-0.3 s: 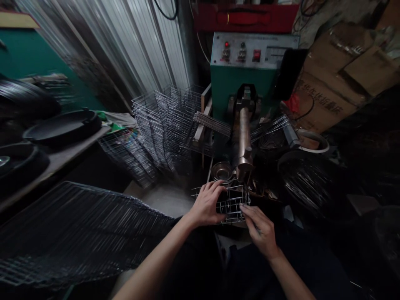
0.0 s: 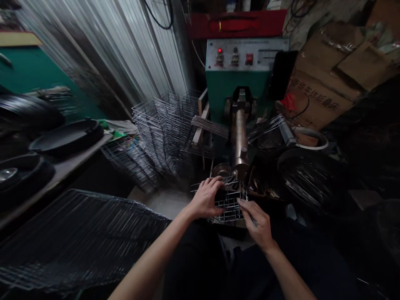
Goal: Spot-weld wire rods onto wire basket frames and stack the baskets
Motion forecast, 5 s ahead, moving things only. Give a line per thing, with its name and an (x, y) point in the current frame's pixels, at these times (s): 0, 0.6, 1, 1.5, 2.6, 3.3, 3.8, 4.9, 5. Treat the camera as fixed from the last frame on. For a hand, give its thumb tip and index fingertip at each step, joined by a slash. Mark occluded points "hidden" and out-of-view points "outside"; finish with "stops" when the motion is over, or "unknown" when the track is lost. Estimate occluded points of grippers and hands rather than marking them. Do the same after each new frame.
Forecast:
small wire basket frame: (224, 201) (224, 202) (226, 194) (225, 185) (228, 201) (257, 202) (259, 197) (256, 209) (258, 218)
bunch of short wire rods: (250, 216) (251, 211) (250, 199) (249, 187) (258, 229) (253, 221) (254, 213) (256, 227) (258, 235)
left hand: (223, 211)/(226, 187) (225, 207)/(226, 185) (226, 197)/(225, 177) (225, 187)/(226, 168) (208, 216)/(201, 183) (242, 216)/(233, 182) (245, 211)/(234, 177) (246, 227)/(233, 191) (248, 239)/(235, 198)
right hand: (244, 209)/(236, 202) (244, 204)/(238, 197) (243, 192)/(239, 188) (244, 184)/(244, 185) (252, 230)/(246, 226) (248, 215)/(235, 209) (249, 207)/(237, 205) (247, 221)/(247, 220) (250, 228)/(251, 231)

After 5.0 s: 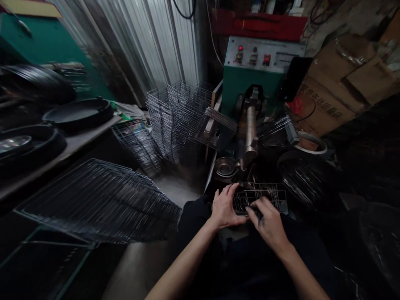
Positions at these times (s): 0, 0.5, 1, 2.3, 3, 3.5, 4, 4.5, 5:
small wire basket frame: (258, 201) (258, 239) (256, 241) (252, 240) (253, 249) (256, 243) (267, 281) (280, 290) (281, 280)
bunch of short wire rods: (258, 213) (283, 255) (284, 264) hidden hidden hidden outside outside outside
left hand: (247, 218)/(239, 183) (259, 257)/(244, 213) (248, 236)/(243, 237) (253, 260)/(250, 232) (249, 257)/(246, 229) (250, 245)/(244, 247) (250, 293)/(241, 295) (259, 293)/(253, 294) (271, 278)/(262, 276)
right hand: (251, 207)/(251, 210) (267, 244)/(269, 252) (270, 249)/(274, 256) (271, 241)/(272, 248) (269, 250)/(272, 258) (273, 261)/(277, 273) outside outside outside

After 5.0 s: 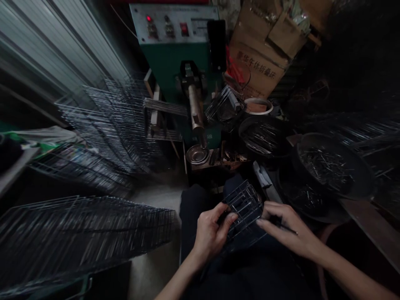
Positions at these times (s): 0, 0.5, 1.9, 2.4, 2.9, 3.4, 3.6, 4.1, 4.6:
small wire basket frame: (241, 211) (243, 213) (243, 214) (243, 213) (231, 211) (236, 209) (230, 206) (219, 195) (217, 192)
bunch of short wire rods: (279, 225) (283, 226) (276, 225) (274, 216) (260, 206) (269, 202) (276, 198) (259, 193) (256, 191)
left hand: (234, 214)/(231, 217) (235, 213)/(232, 214) (233, 214)/(229, 215) (232, 214)/(229, 215) (221, 207)/(215, 198) (229, 240)/(217, 207) (219, 230)/(204, 202) (210, 213)/(189, 194) (208, 208)/(188, 192)
right hand: (258, 218)/(268, 229) (259, 218)/(269, 227) (256, 220)/(265, 227) (256, 219)/(263, 227) (246, 205)/(250, 212) (259, 207)/(259, 209) (271, 195)/(266, 194) (257, 192)/(254, 192) (252, 190)/(249, 191)

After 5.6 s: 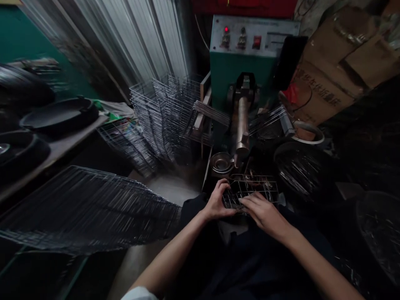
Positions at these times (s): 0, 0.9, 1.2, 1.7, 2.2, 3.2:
small wire basket frame: (251, 193) (254, 185) (254, 183) (252, 179) stops
bunch of short wire rods: (251, 210) (251, 205) (250, 202) (251, 196) (248, 193) (251, 193)
left hand: (237, 212)/(231, 190) (239, 207)/(233, 185) (239, 203)/(234, 182) (240, 198)/(234, 178) (239, 196)/(232, 176) (239, 195)/(232, 176)
right hand: (248, 208)/(238, 202) (250, 202)/(237, 193) (250, 199)/(237, 191) (247, 193)/(237, 186) (246, 189)/(236, 184) (245, 188)/(238, 186)

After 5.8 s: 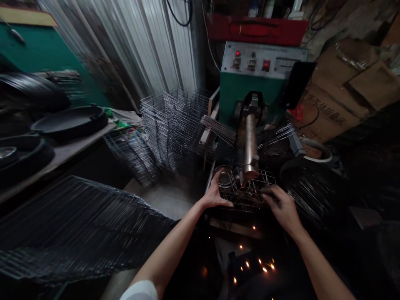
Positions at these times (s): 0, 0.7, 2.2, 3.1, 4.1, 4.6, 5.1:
small wire basket frame: (247, 189) (246, 189) (265, 212) (262, 201) (263, 201) (241, 201) (246, 207)
bunch of short wire rods: (273, 198) (293, 226) (261, 239) (257, 221) stops
left hand: (230, 206)/(220, 172) (230, 212)/(222, 189) (249, 229)/(242, 204) (249, 216)/(241, 193) (249, 215)/(241, 193) (252, 217)/(244, 191) (251, 220)/(244, 193)
right hand: (264, 194)/(261, 193) (288, 222)/(289, 220) (259, 232)/(248, 221) (257, 216)/(244, 207) (258, 214)/(243, 205) unknown

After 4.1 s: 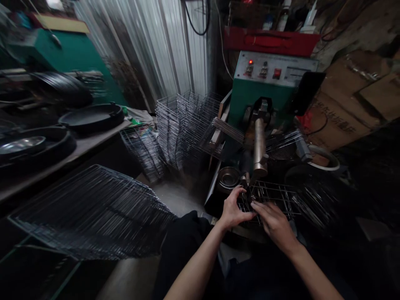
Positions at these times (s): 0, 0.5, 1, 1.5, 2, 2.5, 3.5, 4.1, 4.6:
small wire basket frame: (267, 200) (245, 200) (250, 206) (266, 205) (264, 197) (262, 195) (260, 187) (261, 190) (254, 191)
bunch of short wire rods: (262, 217) (262, 218) (261, 218) (260, 218) (258, 209) (257, 204) (261, 194) (270, 195) (333, 266)
left hand: (253, 214)/(246, 192) (255, 216)/(249, 191) (255, 219)/(248, 192) (251, 214)/(245, 192) (248, 206)/(245, 186) (248, 202)/(244, 183) unknown

